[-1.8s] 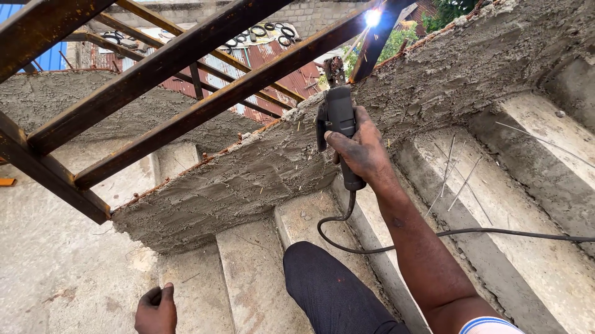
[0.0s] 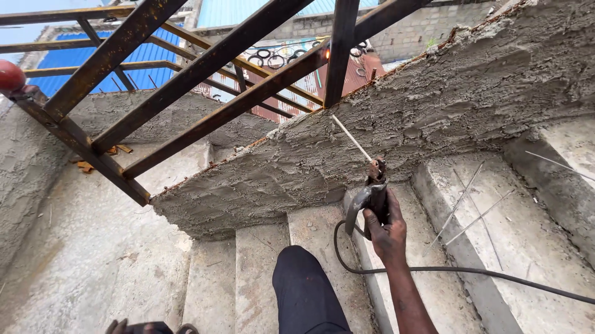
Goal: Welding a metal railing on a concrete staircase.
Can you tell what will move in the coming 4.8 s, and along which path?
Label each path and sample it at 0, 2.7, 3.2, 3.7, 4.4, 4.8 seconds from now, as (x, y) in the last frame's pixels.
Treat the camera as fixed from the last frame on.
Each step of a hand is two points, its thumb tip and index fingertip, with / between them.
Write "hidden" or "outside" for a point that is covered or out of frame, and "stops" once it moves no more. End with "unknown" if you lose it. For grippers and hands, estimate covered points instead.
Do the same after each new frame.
black welding electrode holder with rod and cable: (375, 198) outside outside (394, 110) (259, 147) (226, 147)
right hand: (365, 211)/(383, 188) (411, 15)/outside (438, 11)/outside (382, 114)/(377, 113) (257, 198)/(262, 127) (216, 185)/(227, 122)

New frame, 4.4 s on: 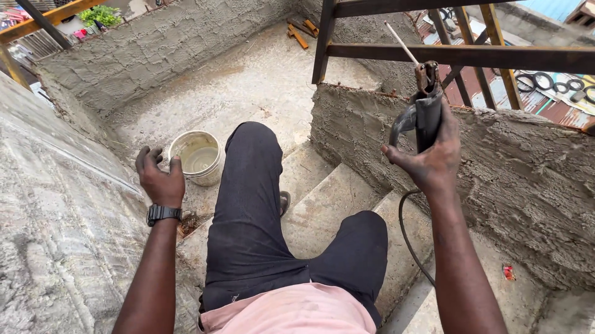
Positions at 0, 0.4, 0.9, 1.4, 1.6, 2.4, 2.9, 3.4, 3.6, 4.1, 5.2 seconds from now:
black welding electrode holder with rod and cable: (427, 113) (397, 93) (367, 22) (364, 19) (364, 19) (369, 13) (365, 14) (371, 14) (371, 13) (380, 13) (377, 12)
left hand: (178, 157)/(161, 148) (323, 104)/(318, 86) (343, 144)/(340, 132) (335, 167)/(332, 151) (334, 169)/(330, 151) (322, 167)/(318, 151) (332, 169)/(327, 150) stops
right hand: (383, 151)/(447, 100) (361, 116)/(417, 74) (340, 46)/outside (337, 45)/outside (337, 46)/outside (340, 38)/outside (339, 38)/outside (343, 36)/outside (343, 38)/outside (351, 32)/outside (351, 32)/outside

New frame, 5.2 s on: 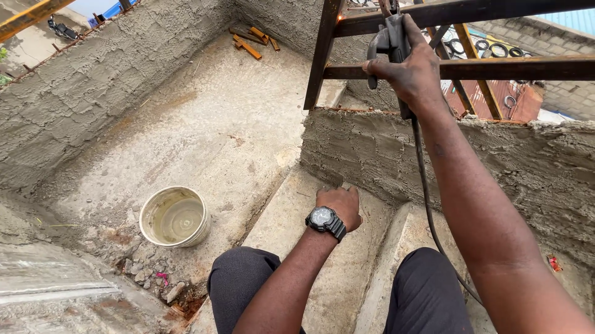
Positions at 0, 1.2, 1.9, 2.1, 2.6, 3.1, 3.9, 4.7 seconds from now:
black welding electrode holder with rod and cable: (395, 43) (385, 46) (361, 85) (355, 87) (351, 88) (350, 90) stops
left hand: (360, 221)/(346, 198) (358, 207)/(341, 187) (368, 133)/(322, 108) (359, 128)/(316, 107) (347, 133)/(319, 97) (346, 134)/(318, 97) (343, 135)/(316, 99) (343, 137)/(315, 100)
right hand: (368, 69)/(412, 19) (359, 73)/(400, 22) (324, 106)/(371, 75) (320, 110)/(365, 78) (318, 108)/(362, 80) (318, 108)/(362, 81) stops

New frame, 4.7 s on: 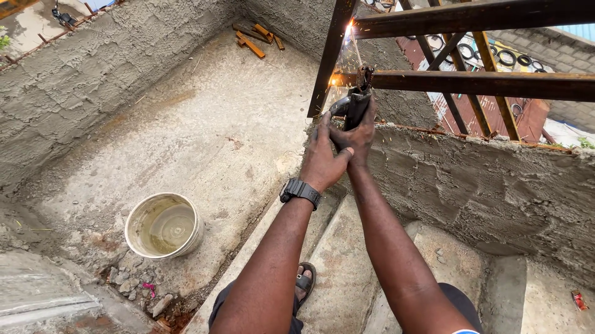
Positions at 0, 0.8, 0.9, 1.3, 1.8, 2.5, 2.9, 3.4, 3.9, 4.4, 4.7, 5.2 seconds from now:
left hand: (351, 152)/(322, 111) (350, 157)/(321, 115) (350, 158)/(321, 116) (349, 158)/(321, 117) (346, 158)/(319, 115) (344, 157)/(318, 114) (343, 158)/(317, 117) (343, 159)/(317, 118) (343, 158)/(316, 117) (341, 160)/(314, 119) (341, 160)/(314, 119) (344, 151)/(323, 110)

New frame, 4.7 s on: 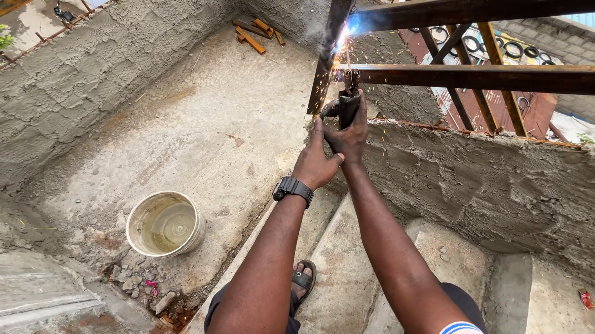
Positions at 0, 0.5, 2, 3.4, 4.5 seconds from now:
black welding electrode holder with rod and cable: (348, 104) (365, 100) (355, 29) stops
left hand: (340, 158)/(312, 117) (343, 149)/(321, 107) (373, 122)/(335, 70) (372, 123)/(336, 74) (371, 122)/(335, 76)
right hand: (316, 122)/(364, 92) (327, 114)/(379, 86) (331, 52)/(364, 26) (328, 57)/(360, 30) (330, 56)/(361, 31)

